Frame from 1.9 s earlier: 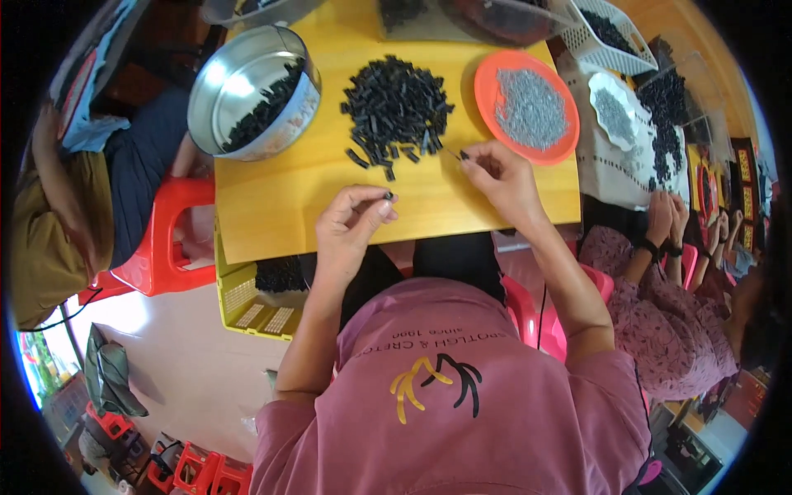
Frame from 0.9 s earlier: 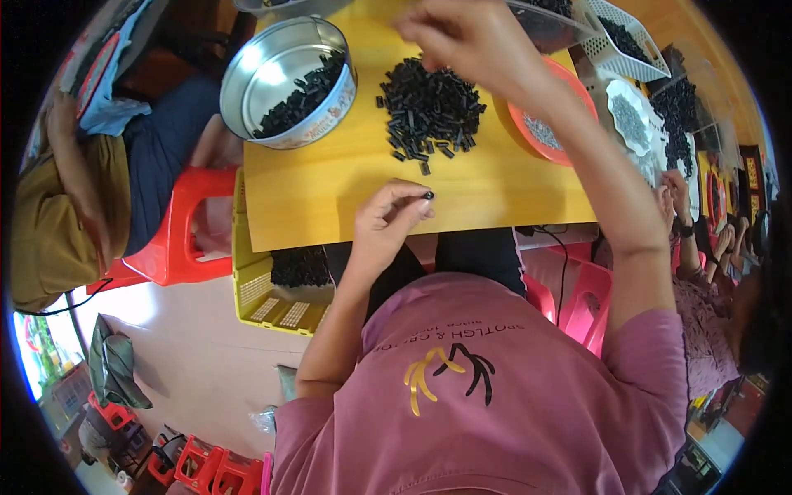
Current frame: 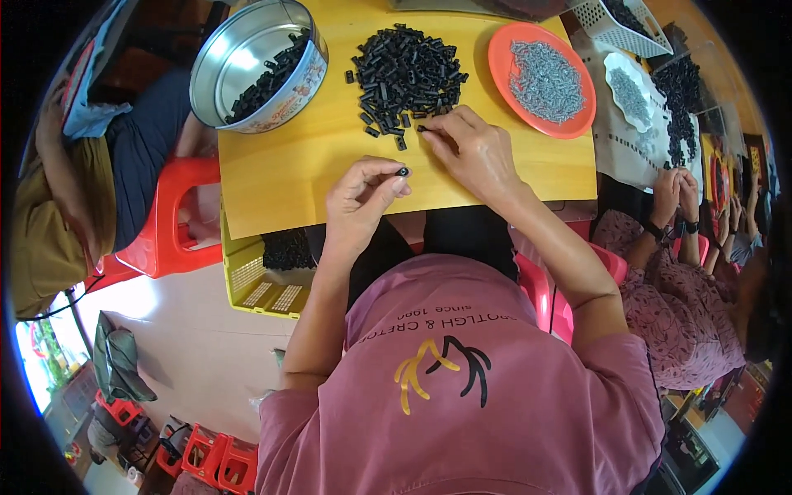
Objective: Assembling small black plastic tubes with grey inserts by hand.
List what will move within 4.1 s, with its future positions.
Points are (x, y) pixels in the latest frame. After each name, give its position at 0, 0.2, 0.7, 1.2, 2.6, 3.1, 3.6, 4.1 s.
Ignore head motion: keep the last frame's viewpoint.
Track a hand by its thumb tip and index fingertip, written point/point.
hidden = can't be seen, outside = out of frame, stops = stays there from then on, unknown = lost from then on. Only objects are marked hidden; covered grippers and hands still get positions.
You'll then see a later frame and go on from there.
small black plastic tube: (402, 172) (408, 175) (450, 193) (439, 183) (451, 155) (452, 154) (454, 160) (453, 147)
small black plastic tube: (422, 129) (414, 139) (412, 150) (412, 150) (460, 150) (469, 155) (468, 155) (465, 143)
left hand: (398, 183)/(399, 168) (404, 187)/(405, 173) (444, 198)/(448, 188) (435, 189)/(436, 179) (445, 164)/(443, 154) (453, 166)/(448, 153) (456, 166)/(454, 155) (453, 155)/(452, 144)
right hand: (431, 136)/(436, 130) (426, 136)/(430, 130) (423, 126)/(425, 116) (428, 128)/(423, 115) (465, 158)/(462, 147) (474, 160)/(470, 148) (476, 158)/(471, 145) (483, 137)/(470, 137)

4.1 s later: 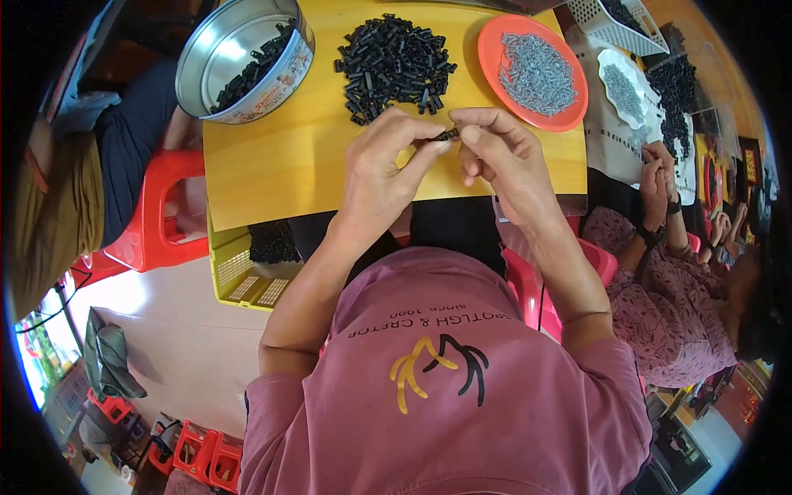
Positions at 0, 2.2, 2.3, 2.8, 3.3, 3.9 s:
small black plastic tube: hidden (416, 156) (429, 153) (443, 161) (437, 158) (438, 136)
left hand: (440, 146)/(438, 135) (406, 172)/(403, 150) (418, 166)/(417, 148) (434, 171)/(435, 159) (431, 168)/(434, 156) (434, 148)/(433, 135)
right hand: (470, 128)/(457, 128) (430, 163)/(423, 147) (441, 161)/(436, 145) (465, 161)/(463, 149) (514, 65)/(517, 61) (496, 81)/(492, 65)

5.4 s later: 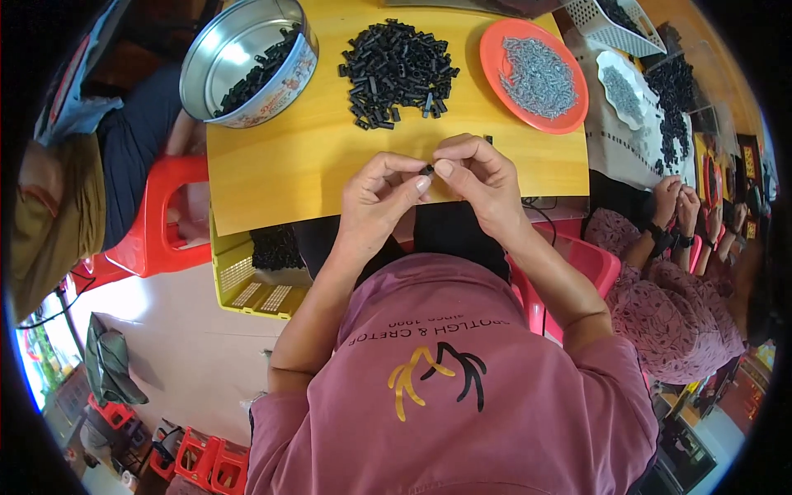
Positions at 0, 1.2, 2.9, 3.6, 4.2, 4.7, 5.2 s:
small black plastic tube: (426, 171) (422, 163) (395, 159) (390, 173) (374, 169) (376, 167) (379, 163)
left hand: (425, 183)/(424, 170) (420, 174)/(419, 160) (395, 171)/(389, 158) (388, 186)/(385, 173) (371, 179)/(367, 167) (373, 178)/(369, 166) (378, 174)/(374, 162)
right hand: (445, 166)/(440, 157) (472, 151)/(473, 142) (452, 167)/(466, 159) (433, 126)/(428, 114) (400, 137)/(394, 123) (505, 144)/(503, 128) (476, 104)/(473, 91)

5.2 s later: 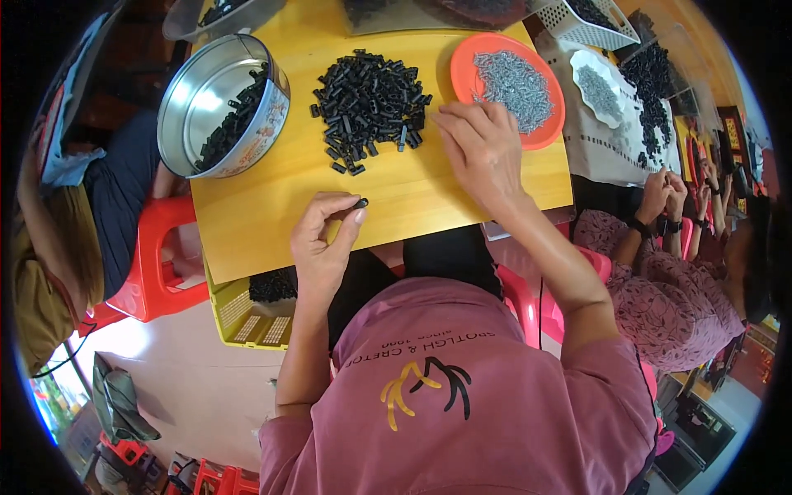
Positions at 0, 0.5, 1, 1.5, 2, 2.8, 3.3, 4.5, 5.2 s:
small black plastic tube: (360, 203) (369, 199) (402, 177) (409, 180) (409, 191) (424, 200) (391, 228) (376, 203) (381, 190)
small black plastic tube: hidden hidden (417, 149) (418, 173) (416, 188) (430, 199) hidden (385, 196) (389, 183)
left hand: (360, 214)/(355, 203) (369, 209)/(364, 198) (402, 189)/(396, 176) (411, 192)/(403, 179) (406, 199)/(405, 189) (419, 208)/(420, 190) (390, 234)/(390, 220) (378, 212)/(375, 200) (384, 199)/(381, 190)
right hand: (450, 131)/(445, 118) (438, 108)/(433, 100) (434, 152)/(418, 139) (428, 177)/(424, 162) (430, 195)/(425, 183) (443, 187)/(423, 203) (398, 212)/(398, 224) (459, 159)/(459, 152) (456, 140)/(453, 128)

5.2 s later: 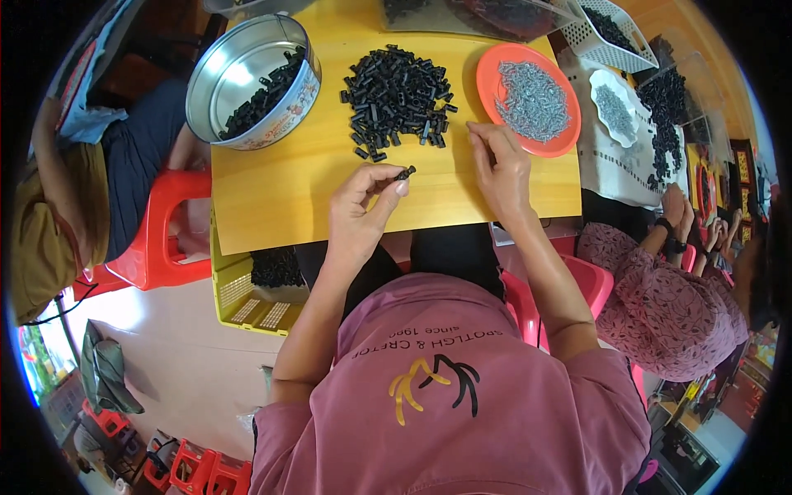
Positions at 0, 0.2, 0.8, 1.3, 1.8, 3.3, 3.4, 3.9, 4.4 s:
small black plastic tube: (401, 177) (409, 174) (427, 174) (433, 175) (450, 218) hidden hidden hidden hidden
small black plastic tube: (410, 171) (418, 170) (436, 170) (443, 173) (454, 218) hidden hidden hidden hidden
small black plastic tube: hidden hidden hidden hidden hidden (394, 163) (401, 170) (425, 174) (435, 170)
left hand: (403, 186)/(401, 177) (409, 185)/(407, 175) (425, 184)/(422, 171) (427, 186)/(427, 173) (441, 224)/(444, 208) (368, 247)/(369, 229) (379, 220)/(378, 199) (419, 186)/(416, 167) (433, 181)/(433, 168)
right hand: (476, 138)/(474, 126) (478, 142)/(476, 131) (447, 169)/(450, 173) (448, 175)/(450, 180) (463, 212)/(435, 214) (402, 170)/(403, 157) (408, 177)/(409, 164) (434, 184)/(427, 173) (508, 112)/(510, 106)

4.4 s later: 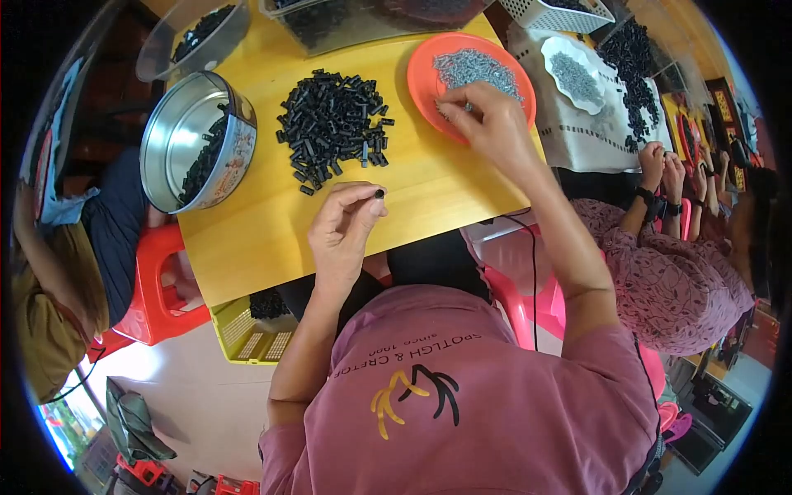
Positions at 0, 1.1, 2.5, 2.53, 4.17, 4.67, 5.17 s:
small black plastic tube: (379, 194) (380, 188) hidden hidden hidden (361, 194) (367, 200)
right hand: (448, 111)/(450, 104) (403, 152)/(390, 140) (400, 109)/(395, 102) (399, 109)/(394, 103) (392, 109)/(386, 99) (376, 193)/(366, 179) (379, 196)/(373, 187)

